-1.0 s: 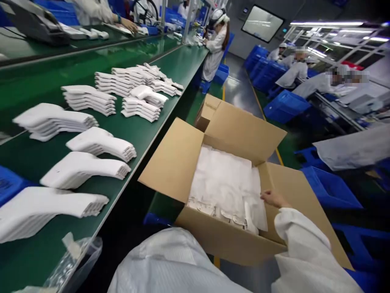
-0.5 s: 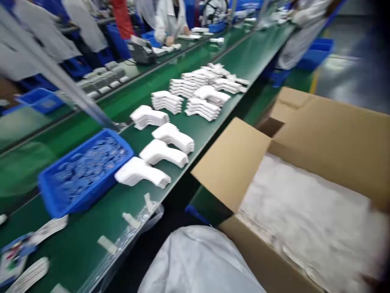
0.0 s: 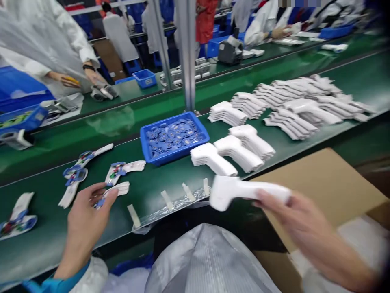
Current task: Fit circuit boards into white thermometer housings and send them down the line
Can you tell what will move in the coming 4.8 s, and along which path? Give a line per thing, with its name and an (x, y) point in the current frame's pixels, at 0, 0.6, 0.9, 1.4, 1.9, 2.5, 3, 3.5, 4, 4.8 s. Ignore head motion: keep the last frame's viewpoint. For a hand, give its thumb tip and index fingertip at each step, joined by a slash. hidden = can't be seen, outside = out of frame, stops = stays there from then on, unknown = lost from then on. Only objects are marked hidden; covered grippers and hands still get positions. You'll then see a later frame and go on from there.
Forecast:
white thermometer housing cover: (244, 191) (160, 178) (149, 180) (149, 180) (150, 179) (133, 201) (126, 201) (129, 202) stops
thermometer housing half with circuit board: (123, 169) (123, 165) (122, 180) (125, 195) (133, 201) (141, 195) (142, 197) (146, 198) stops
left hand: (118, 186)/(108, 184) (121, 167)/(118, 169) (119, 184)/(120, 180) (117, 200)/(120, 195) (118, 202)/(127, 201) (133, 201)/(141, 197) (151, 200)/(149, 190) (152, 200)/(156, 192) (153, 196)/(151, 190) (155, 198)/(150, 192)
right hand: (241, 188)/(234, 189) (160, 184)/(160, 181) (115, 169)/(116, 170) (161, 186)/(169, 188) (163, 180)/(167, 173) (145, 198)/(145, 193) (121, 183)/(136, 191) (118, 177)/(134, 191) (123, 174)/(138, 189) (127, 175)/(140, 190)

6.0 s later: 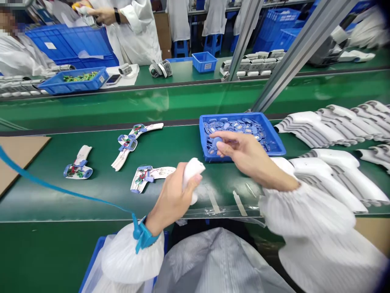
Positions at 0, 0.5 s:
white thermometer housing cover: (192, 176) (205, 177)
thermometer housing half with circuit board: (193, 178) (205, 179)
small blue plastic cap: (217, 143) (221, 168)
left hand: (199, 175)/(196, 174) (215, 179)/(213, 169)
right hand: (215, 144)/(209, 136) (217, 173)/(218, 169)

